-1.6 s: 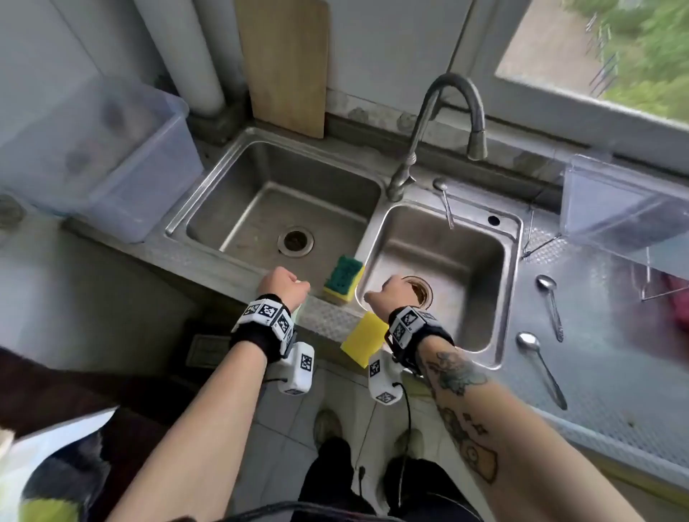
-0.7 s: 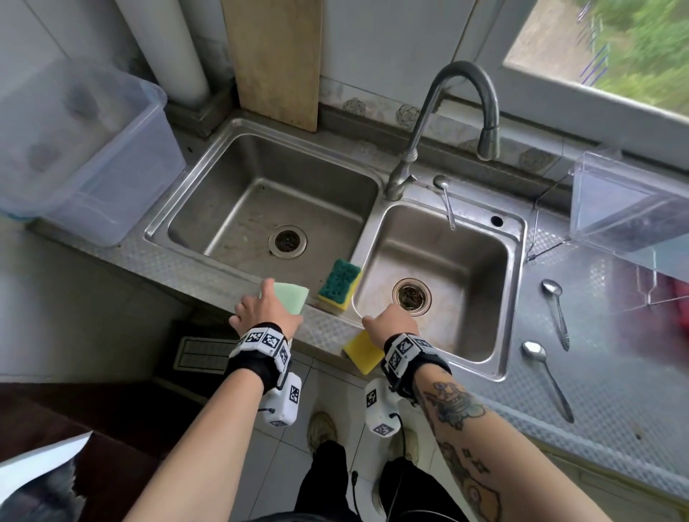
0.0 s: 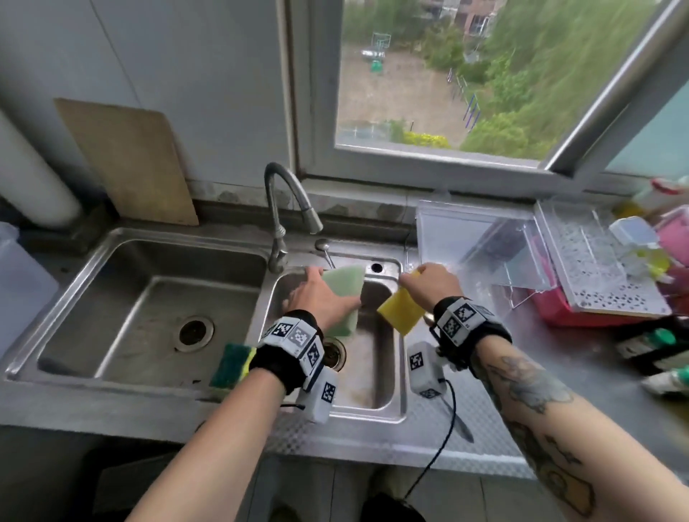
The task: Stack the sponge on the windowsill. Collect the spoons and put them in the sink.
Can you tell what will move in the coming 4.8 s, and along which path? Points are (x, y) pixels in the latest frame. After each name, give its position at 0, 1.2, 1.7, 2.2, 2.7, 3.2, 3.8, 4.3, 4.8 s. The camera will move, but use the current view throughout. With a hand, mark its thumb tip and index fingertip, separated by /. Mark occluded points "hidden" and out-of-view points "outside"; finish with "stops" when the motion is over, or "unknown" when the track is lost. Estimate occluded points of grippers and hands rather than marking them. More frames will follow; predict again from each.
pale green sponge: (343, 295) (454, 202) (446, 212) (434, 205) (433, 209) (437, 233) stops
yellow and green sponge: (402, 309) (484, 212) (470, 207) (455, 203) (456, 206) (443, 207) (441, 219) stops
yellow and green sponge: (234, 367) (234, 367) (234, 367) (234, 367) (234, 367) (234, 367) (234, 367) (242, 362) (355, 284)
left hand: (363, 298)/(326, 276) (471, 213)/(434, 200) (446, 217)/(432, 205) (446, 226)/(431, 216) (440, 233)/(429, 212) (430, 235)/(418, 211) (318, 296)/(313, 283) (239, 385)/(219, 366) (359, 305)/(339, 291)
right hand: (402, 277)/(411, 284) (478, 216)/(492, 224) (461, 211)/(474, 218) (443, 211)/(458, 215) (444, 219)/(455, 212) (431, 224)/(442, 211) (359, 268)/(368, 252) (334, 335)/(344, 319) (347, 298)/(356, 298)

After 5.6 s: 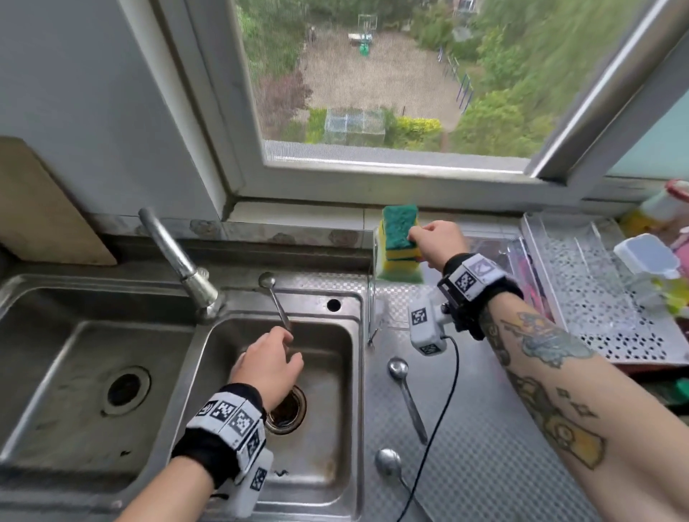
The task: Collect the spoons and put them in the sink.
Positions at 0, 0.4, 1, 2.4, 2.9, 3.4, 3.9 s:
small metal spoon: (276, 300) (276, 300) (274, 295) (368, 461) (404, 513) (367, 517) (301, 458)
metal spoon: (408, 396) (408, 396) (407, 390) (406, 478) (406, 483) (399, 476) (395, 474)
metal spoon: (402, 481) (402, 481) (402, 481) (404, 483) (410, 493) (404, 487) (398, 482)
left hand: (298, 351)/(292, 338) (291, 335)/(286, 333) (289, 323)/(292, 332) (375, 513)/outside outside outside outside
right hand: (408, 233)/(411, 248) (423, 225)/(436, 230) (406, 407)/(416, 404) (411, 512)/(422, 511) (435, 507)/(438, 509) (410, 505)/(421, 499) (406, 509)/(416, 501)

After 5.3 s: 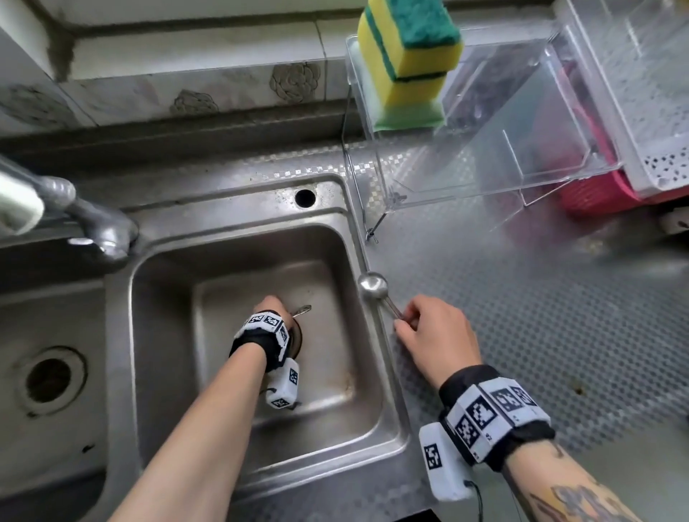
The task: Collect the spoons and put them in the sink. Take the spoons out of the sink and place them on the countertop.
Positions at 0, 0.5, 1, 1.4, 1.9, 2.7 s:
small metal spoon: (298, 312) (325, 326) (392, 363) (458, 332) (523, 294) (539, 240)
metal spoon: (385, 299) (394, 304) (406, 344) (459, 324) (525, 290) (538, 240)
metal spoon: (385, 299) (394, 304) (406, 344) (459, 324) (525, 290) (552, 253)
left hand: (291, 324)/(285, 322) (295, 304)/(295, 296) (369, 386)/(363, 419) (451, 392)/(467, 363) (534, 343)/(558, 342) (405, 344)/(410, 346)
right hand: (399, 318)/(407, 323) (406, 327)/(413, 335) (388, 357)/(400, 372) (444, 334)/(446, 341) (509, 296)/(506, 309) (530, 254)/(541, 258)

